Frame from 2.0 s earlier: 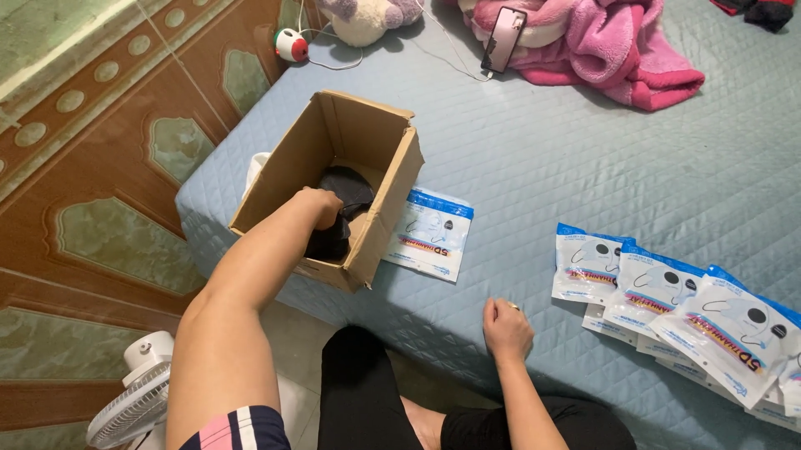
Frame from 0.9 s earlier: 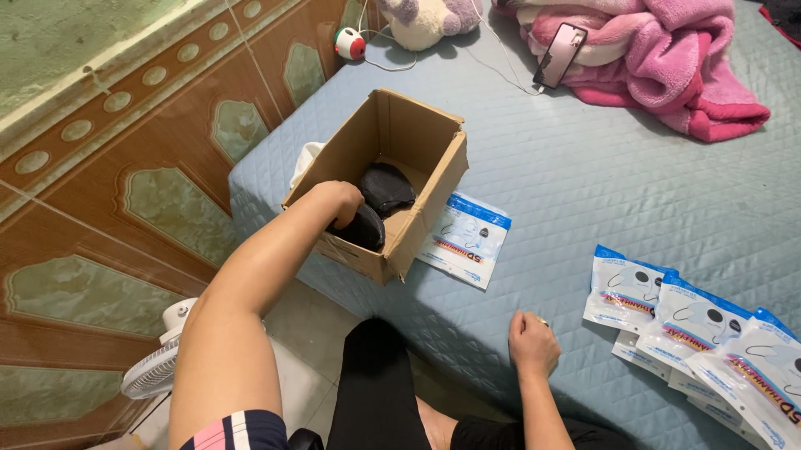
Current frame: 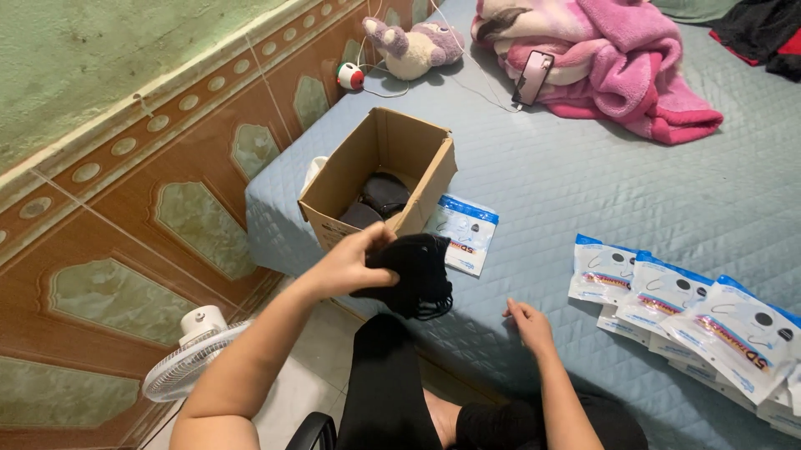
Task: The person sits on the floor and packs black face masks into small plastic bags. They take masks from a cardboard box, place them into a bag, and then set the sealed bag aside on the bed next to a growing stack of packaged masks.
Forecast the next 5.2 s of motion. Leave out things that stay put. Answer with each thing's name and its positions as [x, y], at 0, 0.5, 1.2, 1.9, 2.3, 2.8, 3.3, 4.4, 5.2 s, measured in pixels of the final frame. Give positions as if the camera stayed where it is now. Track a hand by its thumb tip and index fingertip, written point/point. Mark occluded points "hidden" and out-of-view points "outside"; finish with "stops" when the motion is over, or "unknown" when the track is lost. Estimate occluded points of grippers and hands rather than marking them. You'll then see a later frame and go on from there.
stack of black face masks: [411, 275] [481, 350] [489, 335] [559, 348] [554, 340] [543, 323] [557, 349] [563, 335] [585, 335]
left hand: [398, 279]/[397, 247] [474, 366]/[482, 318] [488, 331]/[479, 314] [573, 395]/[550, 320] [545, 356]/[536, 305] [523, 338]/[525, 312] [555, 345]/[546, 319] [532, 325]/[527, 321] [486, 297]/[487, 286]
right hand: [508, 300]/[505, 313] [482, 361]/[480, 336] [548, 388]/[521, 371] [574, 333]/[543, 330] [554, 330]/[559, 331] [536, 331]/[554, 326] [584, 342]/[549, 339] [581, 337]/[562, 328] [603, 342]/[588, 332]

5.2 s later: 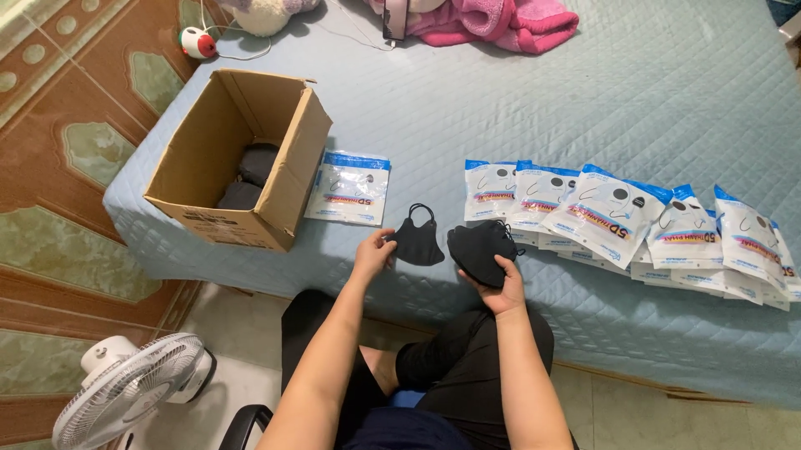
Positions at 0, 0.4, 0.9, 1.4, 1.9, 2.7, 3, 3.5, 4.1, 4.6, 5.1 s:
stack of black face masks: [482, 251] [476, 252] [474, 253] [468, 255] [470, 257] [485, 251] [478, 252] [473, 253] [466, 256] [465, 257] [485, 251]
black face mask: hidden hidden hidden hidden hidden hidden hidden hidden hidden [451, 260] [416, 221]
left hand: [394, 243]/[394, 232] [394, 243]/[396, 233] [394, 244]/[395, 234] [433, 245]/[425, 227] [437, 253]/[434, 248] [395, 240]/[395, 236] [394, 241]/[394, 235] [394, 242]/[390, 232] [442, 251]/[433, 233] [434, 248]/[429, 244] [397, 224]/[392, 222]
right hand: [496, 253]/[485, 248] [495, 255]/[483, 247] [491, 258]/[481, 246] [478, 261]/[471, 248] [475, 257]/[468, 252] [495, 252]/[488, 248] [493, 256]/[485, 246] [487, 260]/[478, 249] [472, 262]/[464, 254] [472, 262]/[466, 254] [494, 258]/[487, 249]

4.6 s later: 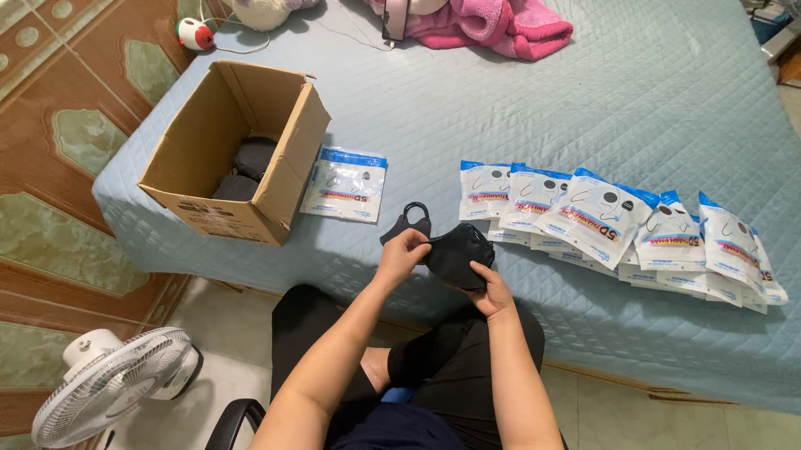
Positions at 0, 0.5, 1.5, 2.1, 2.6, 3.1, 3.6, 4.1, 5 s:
stack of black face masks: [461, 256] [480, 251] [471, 251] [464, 255] [463, 253] [472, 255] [474, 254] [467, 253] [462, 262]
black face mask: [454, 254] [418, 216] [411, 238] [407, 235] [407, 235] [407, 235] hidden hidden hidden
black face mask: hidden hidden hidden hidden [454, 249] [421, 214] [406, 232] [404, 230] [412, 233]
left hand: [430, 247]/[426, 242] [394, 222]/[389, 220] [389, 237]/[386, 233] [435, 248]/[427, 231] [430, 244]/[430, 240] [398, 220]/[396, 216] [388, 236]/[387, 231] stops
right hand: [468, 261]/[462, 253] [489, 257]/[482, 249] [485, 261]/[477, 249] [470, 263]/[465, 253] [465, 260]/[465, 253] [476, 260]/[474, 251] [482, 258]/[477, 250] [480, 261]/[473, 249] [477, 272]/[467, 263]

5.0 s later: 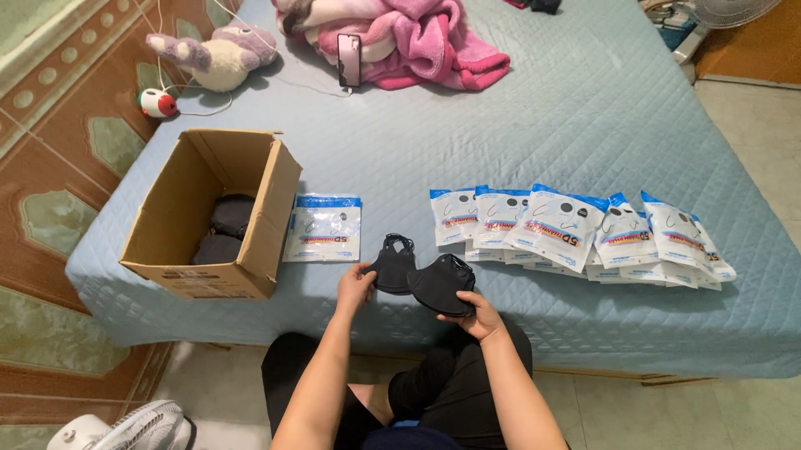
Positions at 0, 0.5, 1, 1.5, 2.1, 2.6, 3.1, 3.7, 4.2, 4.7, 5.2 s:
stack of black face masks: [443, 285] [455, 286] [448, 276] [425, 262] [437, 264] [432, 268] [430, 271] [449, 267] [442, 269] stops
black face mask: [393, 269] [390, 274] [382, 276] [370, 282] [381, 270] [388, 262] [370, 248] [370, 248] hidden hidden hidden
black face mask: hidden hidden hidden hidden hidden hidden [414, 258] [375, 240] [377, 254] stops
left hand: [375, 273]/[373, 268] [374, 273]/[372, 268] [373, 271]/[372, 267] [373, 273]/[371, 267] [376, 271]/[373, 263] [389, 260]/[391, 255] [398, 270]/[395, 264] [366, 263]/[363, 257] [366, 273]/[365, 265] [367, 277]/[367, 269] [394, 268]/[389, 256]
right hand: [458, 292]/[448, 284] [469, 298]/[462, 281] [461, 288]/[458, 271] [438, 273]/[434, 261] [449, 276]/[447, 262] [443, 279]/[441, 264] [438, 282]/[437, 269] [457, 275]/[455, 269] [454, 276]/[448, 270] [452, 280]/[448, 271] [445, 279]/[442, 268]

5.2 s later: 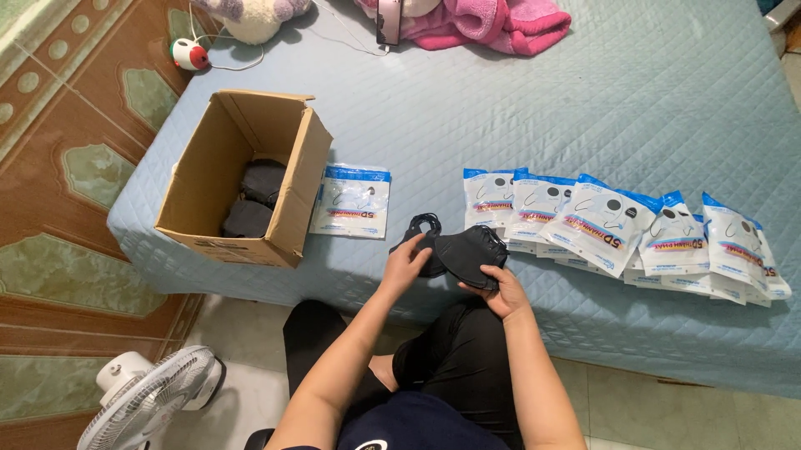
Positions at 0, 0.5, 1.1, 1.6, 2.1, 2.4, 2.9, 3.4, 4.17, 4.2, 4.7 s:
black face mask: hidden [463, 256] [426, 222] [417, 242] [414, 247] [419, 249] [419, 249] [419, 249] [419, 249] [419, 249] hidden
black face mask: hidden hidden hidden hidden hidden hidden hidden [461, 256] [418, 226] [418, 232] [419, 246]
left hand: [428, 249]/[424, 235] [438, 254]/[432, 246] [403, 230]/[403, 222] [398, 249]/[396, 242] [402, 257]/[392, 238] [431, 282]/[420, 231] [435, 255]/[425, 232] [438, 255]/[432, 247] [396, 235]/[391, 232] [396, 239]/[392, 234] [395, 250]/[394, 241]

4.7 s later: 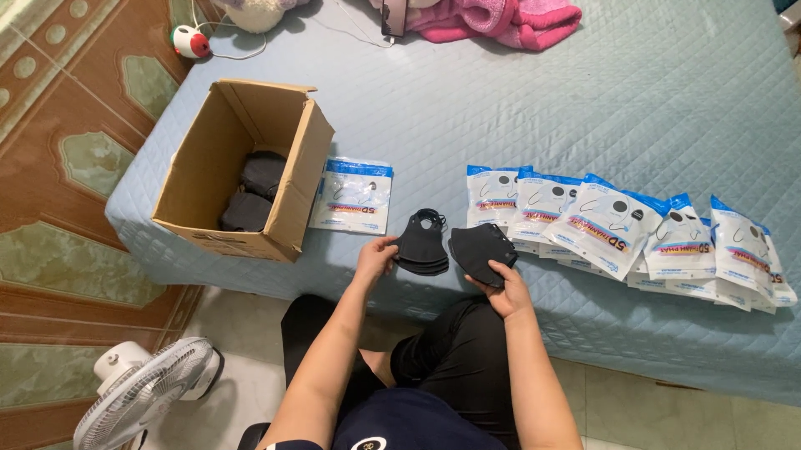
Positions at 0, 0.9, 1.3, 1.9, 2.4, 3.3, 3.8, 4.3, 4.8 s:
black face mask: hidden hidden hidden [444, 252] [421, 242] stops
left hand: [397, 247]/[396, 238] [407, 247]/[403, 236] [439, 252]/[433, 235] [424, 243]/[419, 240] [400, 242]/[398, 238] [403, 241]/[401, 228] [405, 247]/[402, 235] [413, 244]/[408, 232] [445, 258]/[440, 244]
right hand: [489, 262]/[488, 250] [481, 266]/[479, 252] [473, 269]/[473, 253] [473, 268]/[471, 253] [490, 258]/[487, 252] [491, 260]/[489, 251] [491, 261]/[487, 249] [482, 264]/[480, 247] [477, 266]/[478, 248]

